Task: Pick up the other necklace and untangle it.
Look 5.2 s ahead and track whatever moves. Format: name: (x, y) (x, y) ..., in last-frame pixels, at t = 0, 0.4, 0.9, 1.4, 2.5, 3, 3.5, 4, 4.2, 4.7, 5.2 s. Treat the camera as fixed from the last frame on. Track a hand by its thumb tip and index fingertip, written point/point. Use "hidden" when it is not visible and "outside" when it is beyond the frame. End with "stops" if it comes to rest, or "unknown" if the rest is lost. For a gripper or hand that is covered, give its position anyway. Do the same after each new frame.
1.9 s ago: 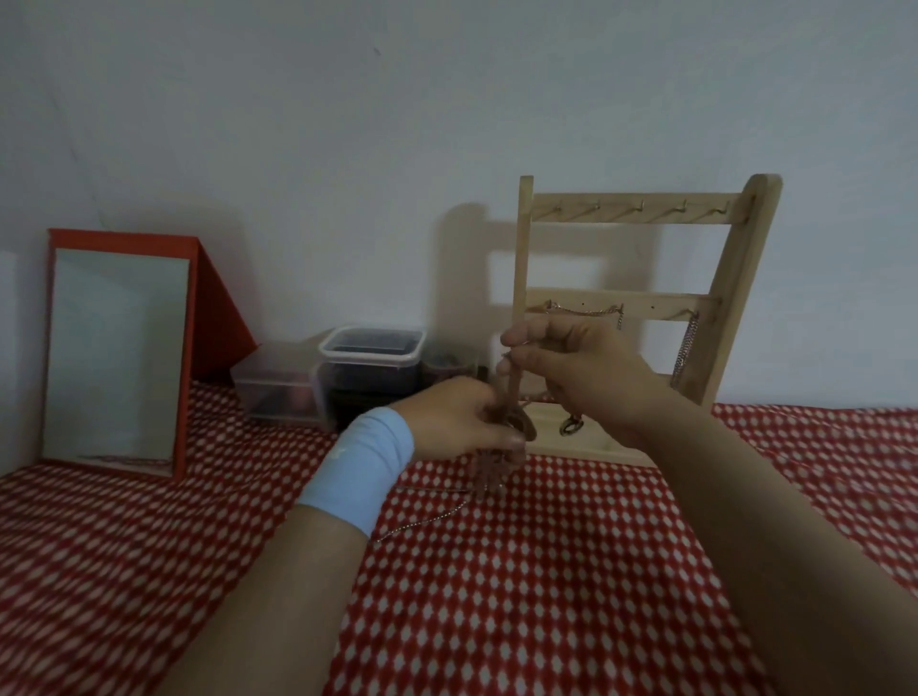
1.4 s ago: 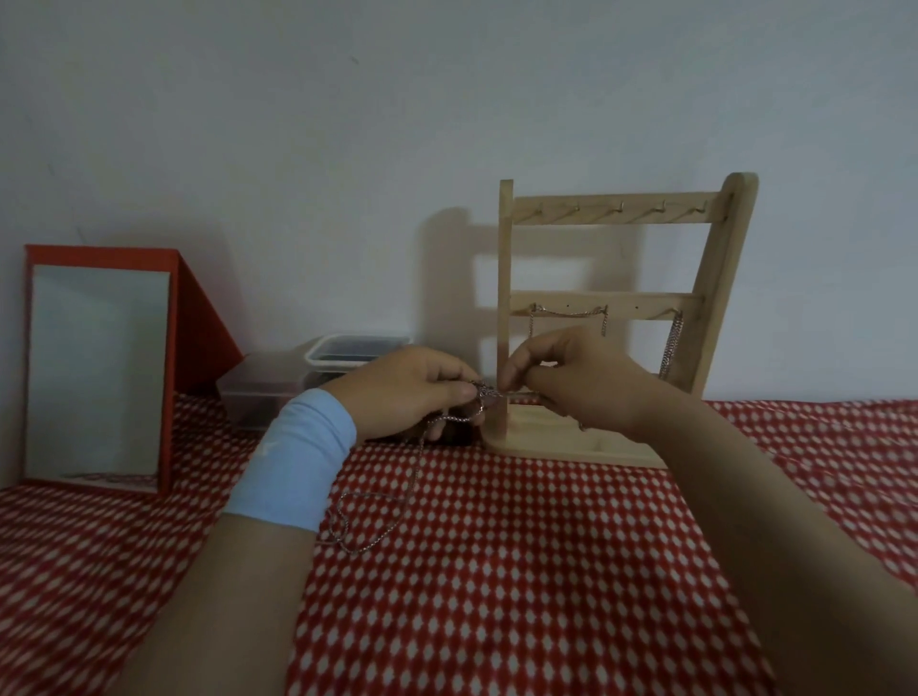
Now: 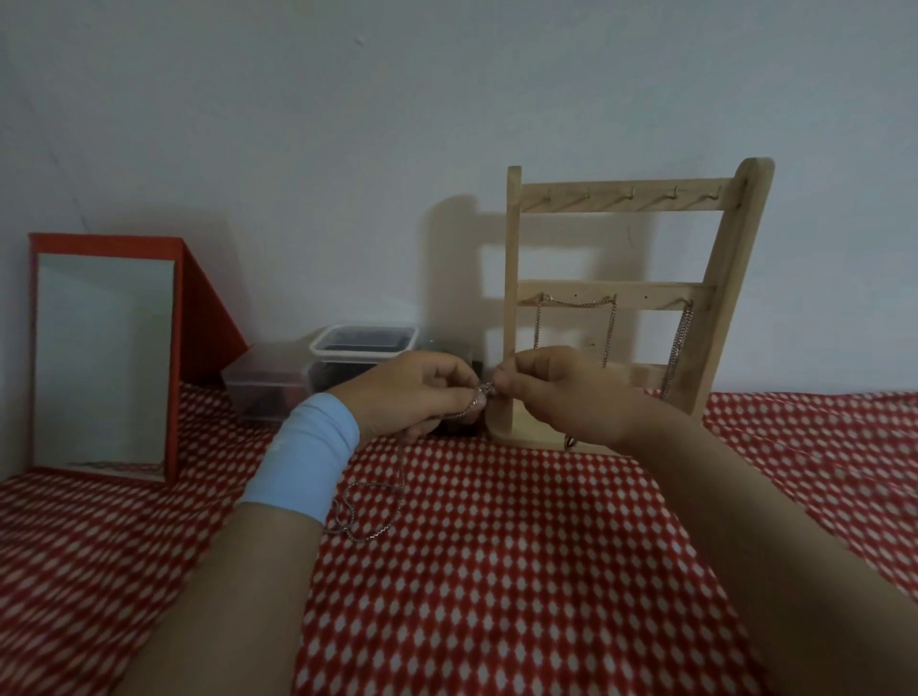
tangled silver chain necklaces with leaf and ring pendants: (462, 410) (473, 397) (462, 407) (478, 403) (476, 404) (446, 394) (443, 393) (461, 439) (459, 438) (459, 433) (465, 415)
left hand: (478, 397)/(475, 410) (476, 373)/(491, 384) (481, 369)/(488, 405) (486, 387)/(489, 395) (477, 356)/(490, 378) (466, 355)/(472, 378) (468, 358)/(472, 386) (478, 415)/(477, 426) (474, 407)/(475, 420) (473, 403)/(474, 419) (479, 385)/(481, 405)
right hand: (500, 370)/(499, 402) (504, 361)/(501, 386) (493, 385)/(491, 382) (516, 350)/(512, 388) (501, 370)/(508, 398) (490, 395)/(497, 401) (466, 401)/(467, 407) (496, 412)/(503, 433) (503, 426)/(509, 437) (515, 400)/(527, 427) (494, 362)/(489, 390)

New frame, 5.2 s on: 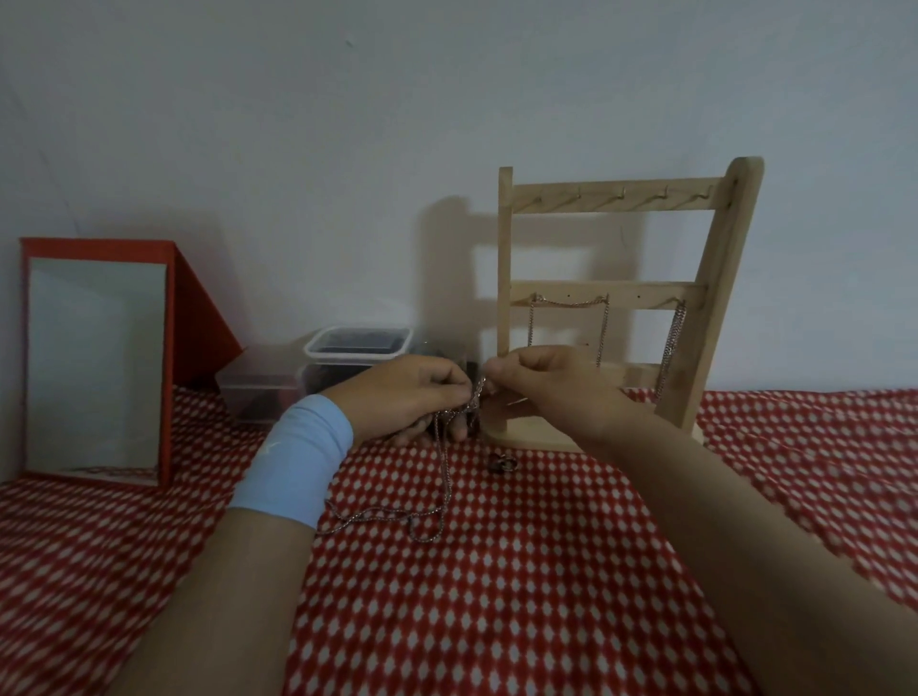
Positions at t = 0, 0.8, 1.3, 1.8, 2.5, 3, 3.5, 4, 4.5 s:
tangled silver chain necklaces with leaf and ring pendants: (459, 416) (463, 429) (456, 450) (457, 453) (479, 458) (475, 461) (448, 483) (437, 478) (441, 475)
left hand: (472, 386)/(474, 406) (467, 390)/(484, 405) (464, 382)/(471, 401) (469, 387)/(474, 402) (487, 409)/(481, 428) (476, 407)/(481, 428) (451, 428)/(456, 443) (440, 409)/(449, 410) (427, 405)/(435, 395)
right hand: (487, 362)/(483, 391) (478, 377)/(490, 373) (470, 391)/(479, 410) (479, 394)/(484, 408) (492, 415)/(498, 427) (481, 416)/(482, 428) (469, 461)/(466, 453) (453, 414)/(449, 423) (471, 427)/(461, 426)

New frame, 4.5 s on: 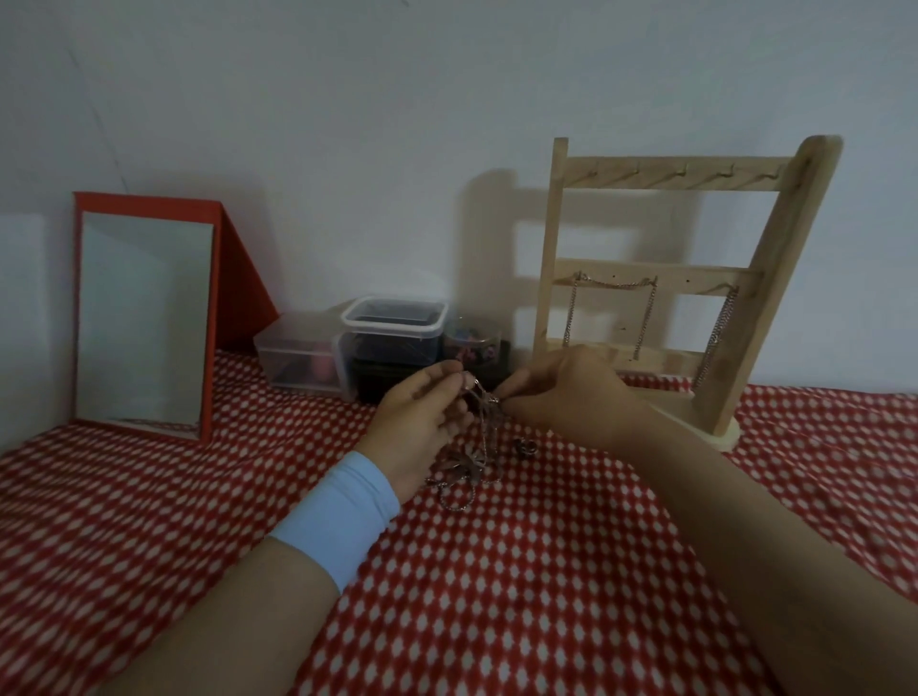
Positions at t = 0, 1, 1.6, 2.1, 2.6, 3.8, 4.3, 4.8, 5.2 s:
tangled silver chain necklaces with leaf and ring pendants: (473, 448) (485, 444) (486, 455) (454, 471) (442, 470) (476, 465) (486, 467) (512, 389) (502, 389)
left hand: (462, 378)/(471, 369) (447, 382)/(456, 368) (423, 447)/(456, 418) (340, 517)/(361, 415) (406, 455)/(425, 439) (444, 418)/(446, 413) (461, 499)/(455, 485) (442, 452)/(445, 444) (382, 473)/(376, 457)
right hand: (506, 403)/(496, 401) (516, 371)/(516, 403) (550, 303)/(548, 343) (555, 413)/(586, 411) (446, 480)/(459, 474) (482, 440)/(487, 427) (478, 469)/(496, 449) (538, 335)/(518, 345) (527, 338)/(505, 343)

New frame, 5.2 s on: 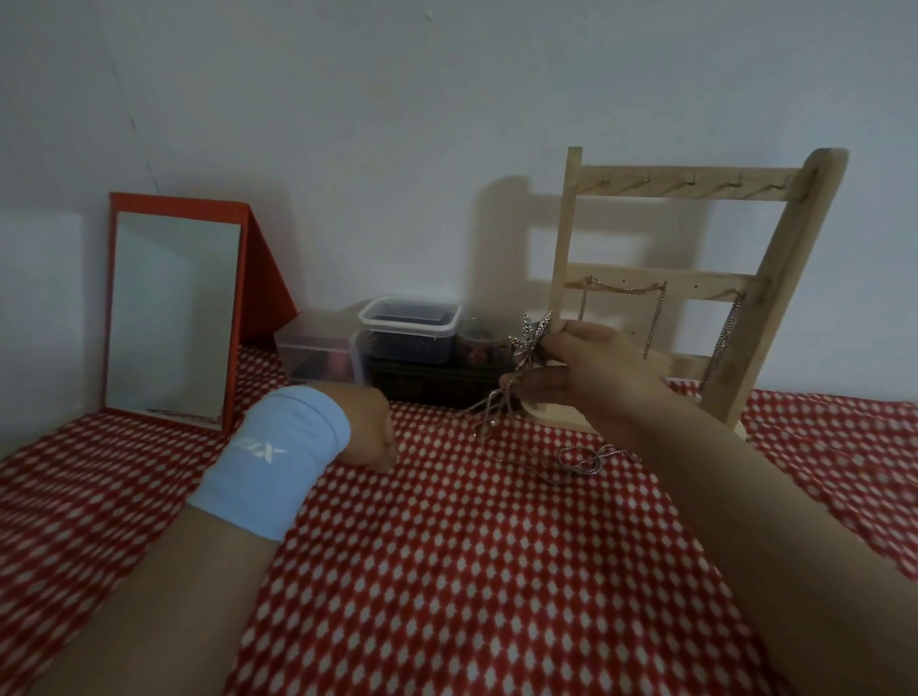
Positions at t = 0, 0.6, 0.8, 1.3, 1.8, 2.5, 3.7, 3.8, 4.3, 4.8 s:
tangled silver chain necklaces with leaf and ring pendants: (514, 387) (497, 390) (502, 389) (497, 397) (492, 400) (474, 408) (458, 395) (458, 395) (484, 407) (467, 413)
left hand: (396, 465)/(390, 451) (474, 401)/(494, 402) (486, 383)/(504, 383) (488, 374)/(501, 384) (472, 372)/(477, 390) (467, 367)/(474, 388) (458, 350)/(465, 376) (459, 348)/(466, 374) (475, 368)/(480, 386) (474, 363)/(487, 380)
right hand: (539, 339)/(518, 343) (531, 327)/(517, 341) (527, 329)/(511, 345) (505, 344)/(483, 355) (511, 391)/(512, 389) (506, 375)/(504, 377) (487, 398)/(487, 393) (487, 389)/(481, 392) (504, 360)/(493, 390) (491, 393)/(485, 407)

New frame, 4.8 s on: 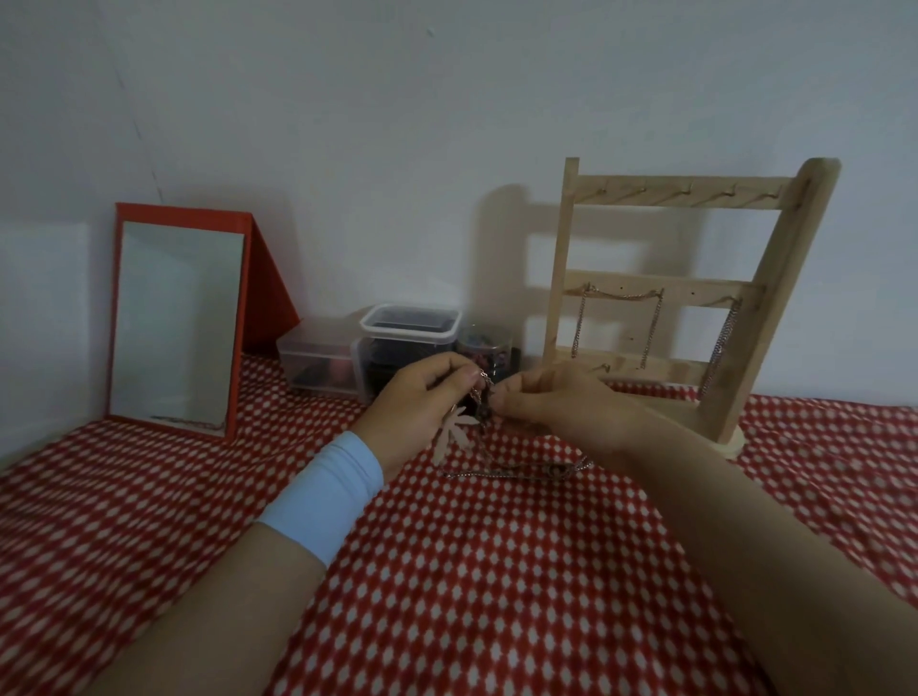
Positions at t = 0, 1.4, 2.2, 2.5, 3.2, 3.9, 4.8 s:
left hand: (474, 369)/(487, 386) (480, 376)/(494, 388) (469, 367)/(465, 391) (477, 378)/(491, 395) (476, 363)/(492, 377) (471, 367)/(482, 385) (469, 365)/(482, 377)
right hand: (491, 400)/(486, 413) (502, 357)/(497, 372) (517, 378)/(505, 390) (521, 351)/(495, 356) (509, 368)/(494, 379) (511, 372)/(516, 373) (511, 376)/(498, 399)

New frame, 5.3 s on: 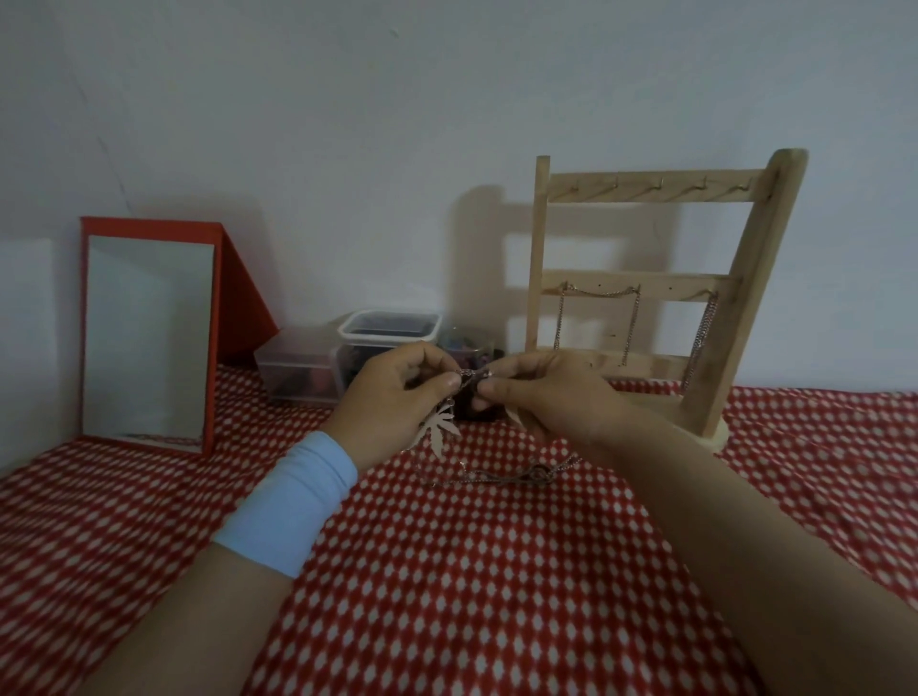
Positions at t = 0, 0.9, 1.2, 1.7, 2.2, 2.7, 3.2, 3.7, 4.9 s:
tangled silver chain necklaces with leaf and ring pendants: (456, 413) (458, 436) (479, 435) (478, 452) (478, 434) (471, 430) (480, 427) (472, 437) (532, 476)
left hand: (456, 377)/(462, 377) (469, 399)/(482, 412) (469, 389)/(482, 401) (464, 390)/(477, 404) (464, 386)/(462, 411) (466, 370)/(461, 414) (473, 387)/(487, 386) (495, 430)/(492, 410) (501, 475)/(499, 484)
right hand: (485, 388)/(478, 395) (497, 368)/(487, 362) (485, 378)/(493, 363) (476, 400)/(475, 402) (488, 379)/(491, 420) (484, 378)/(468, 400) (484, 368)/(486, 393) (485, 358)/(481, 386) (562, 451)/(575, 473)

